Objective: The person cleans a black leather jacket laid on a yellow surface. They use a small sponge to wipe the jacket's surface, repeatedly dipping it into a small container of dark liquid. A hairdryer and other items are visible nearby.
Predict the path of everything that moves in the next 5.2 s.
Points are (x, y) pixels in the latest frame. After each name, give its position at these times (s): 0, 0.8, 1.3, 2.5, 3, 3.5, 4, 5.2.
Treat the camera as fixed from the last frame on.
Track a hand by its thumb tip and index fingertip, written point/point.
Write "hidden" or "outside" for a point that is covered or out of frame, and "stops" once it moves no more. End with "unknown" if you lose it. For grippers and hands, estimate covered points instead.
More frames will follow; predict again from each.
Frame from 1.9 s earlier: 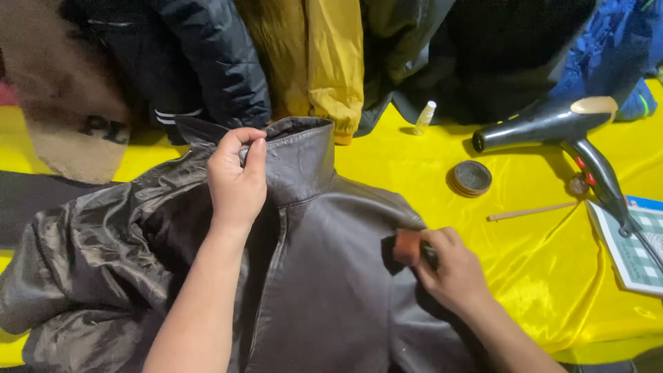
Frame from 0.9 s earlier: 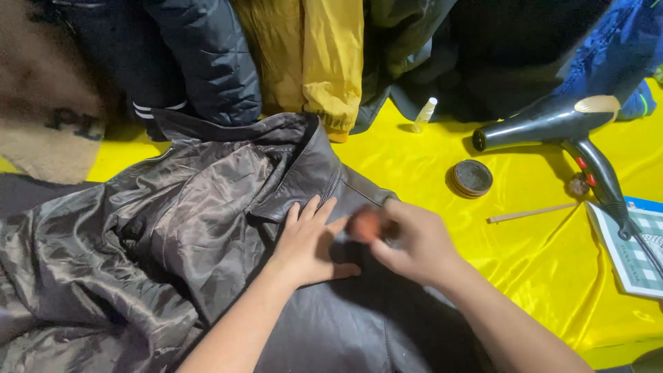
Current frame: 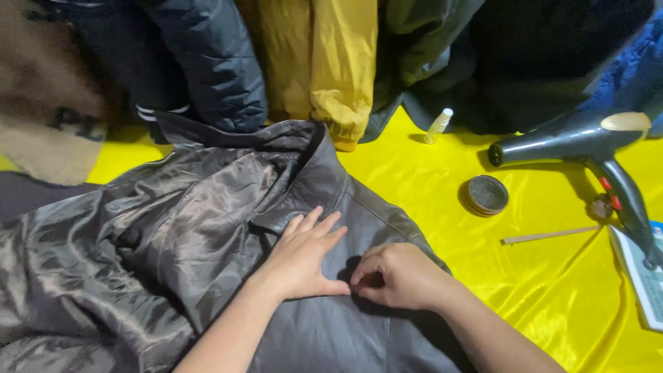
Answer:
small orange sponge: (365, 281) (355, 241) (355, 244) (364, 269) (366, 266) (362, 243) (366, 248) (489, 190)
left hand: (348, 294)/(345, 228) (349, 294)/(342, 230) (351, 299)/(344, 231) (335, 280)/(345, 233) (337, 282)/(346, 233) (329, 281)/(344, 243) stops
right hand: (359, 294)/(352, 290) (355, 253)/(353, 244) (358, 252)/(354, 243) (361, 277)/(356, 266) (360, 276)/(357, 269) (361, 251)/(360, 239) (370, 255)/(363, 248) (499, 188)/(494, 182)

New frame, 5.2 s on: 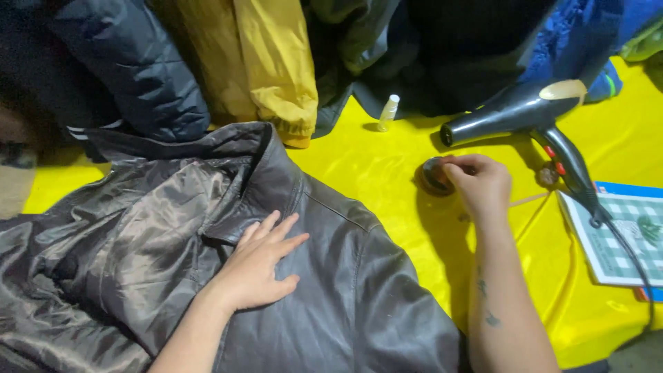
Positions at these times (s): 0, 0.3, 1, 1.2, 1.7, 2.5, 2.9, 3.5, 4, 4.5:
small orange sponge: (441, 170) (446, 165) (459, 154) (457, 155) (449, 153) (352, 221) (346, 227) (340, 226) (342, 230) (350, 221)
left hand: (296, 277)/(309, 236) (357, 236)/(357, 204) (411, 188)/(417, 180) (412, 191)/(420, 183) (367, 176)/(379, 172) (333, 245)/(343, 215) (332, 247)/(334, 217) (312, 239)/(319, 224) (323, 239)/(326, 230) (312, 243)/(313, 242)
right hand: (450, 167)/(446, 162) (442, 163)/(445, 158) (457, 155)/(464, 147) (454, 155)/(462, 147) (444, 152)/(451, 143) (353, 206)/(337, 212) (347, 223)/(333, 213) (344, 226)/(338, 205) (340, 233)/(332, 211) (350, 220)/(345, 204)

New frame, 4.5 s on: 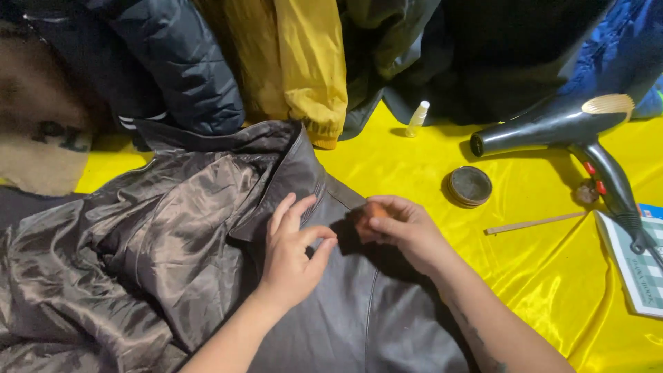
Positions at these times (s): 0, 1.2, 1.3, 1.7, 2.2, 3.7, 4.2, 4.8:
left hand: (331, 240)/(332, 239) (320, 293)/(329, 280) (318, 289)/(325, 285) (318, 292)/(336, 282) (317, 293)/(321, 291) (328, 299)/(324, 261) (330, 298)/(328, 269) (334, 298)/(327, 265)

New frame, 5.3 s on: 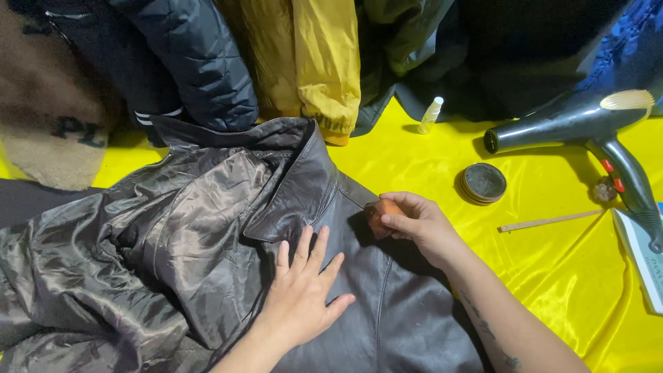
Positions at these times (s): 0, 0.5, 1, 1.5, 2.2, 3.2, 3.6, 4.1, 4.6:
small orange sponge: (383, 218) (367, 233) (373, 228) (373, 227) (372, 228) (373, 229) (372, 229) (336, 250) (345, 232)
left hand: (353, 299)/(341, 255) (319, 259)/(326, 257) (344, 288)/(343, 271) (336, 288)/(342, 267) (337, 293)/(335, 288) (344, 297)/(344, 264) (347, 300)/(347, 268) (343, 297)/(328, 241) (347, 305)/(331, 242)
right hand: (382, 216)/(378, 203) (362, 256)/(360, 210) (366, 244)/(363, 211) (367, 243)/(363, 211) (367, 243)/(363, 211) (368, 244)/(363, 212) (366, 244)/(362, 213) (341, 253)/(331, 244) (350, 242)/(343, 222)

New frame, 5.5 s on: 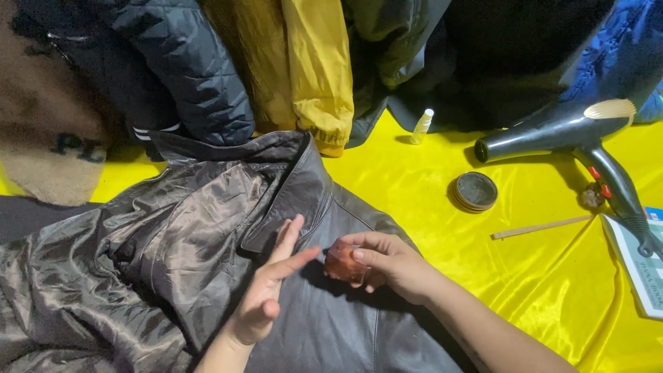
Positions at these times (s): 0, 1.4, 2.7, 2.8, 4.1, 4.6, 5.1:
small orange sponge: (346, 262) (362, 226) (322, 293) (322, 291) (327, 298) (351, 244) (369, 222)
left hand: (272, 307)/(319, 251) (319, 244)/(326, 219) stops
right hand: (352, 254)/(337, 246) (365, 244)/(368, 231) (326, 300)/(308, 273) (317, 299)/(315, 284) (321, 307)/(318, 295) (355, 245)/(353, 242) (371, 227)/(369, 223)

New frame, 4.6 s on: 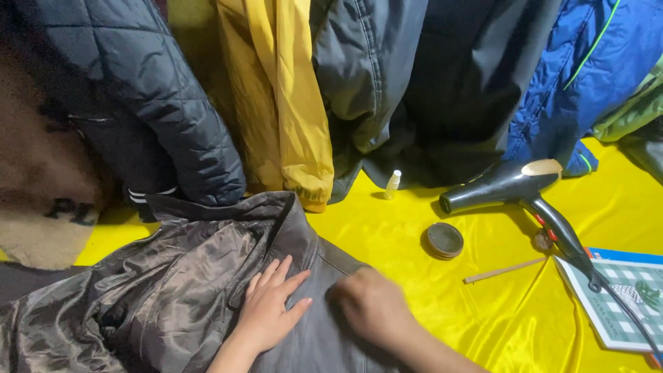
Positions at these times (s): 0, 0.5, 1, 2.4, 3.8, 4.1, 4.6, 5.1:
black leather jacket: (205, 329) (205, 329) (205, 329) (195, 338) (226, 307) (226, 302) (227, 318) (215, 325)
small orange sponge: (339, 295) (354, 274) (354, 275) (296, 333) (330, 257) (329, 258) (332, 258) (308, 294)
left hand: (309, 298)/(310, 273) (311, 295)/(310, 274) (315, 293)/(311, 273) (261, 279)/(253, 277) (247, 274)/(251, 285) (291, 291)/(259, 284) (277, 245)/(271, 273) (270, 257)/(267, 277)
right hand: (342, 296)/(340, 294) (356, 278)/(355, 274) (359, 278)/(353, 275) (290, 338)/(291, 329) (323, 263)/(325, 249) (323, 265)/(324, 250) (327, 267)/(326, 250) (306, 299)/(302, 296)

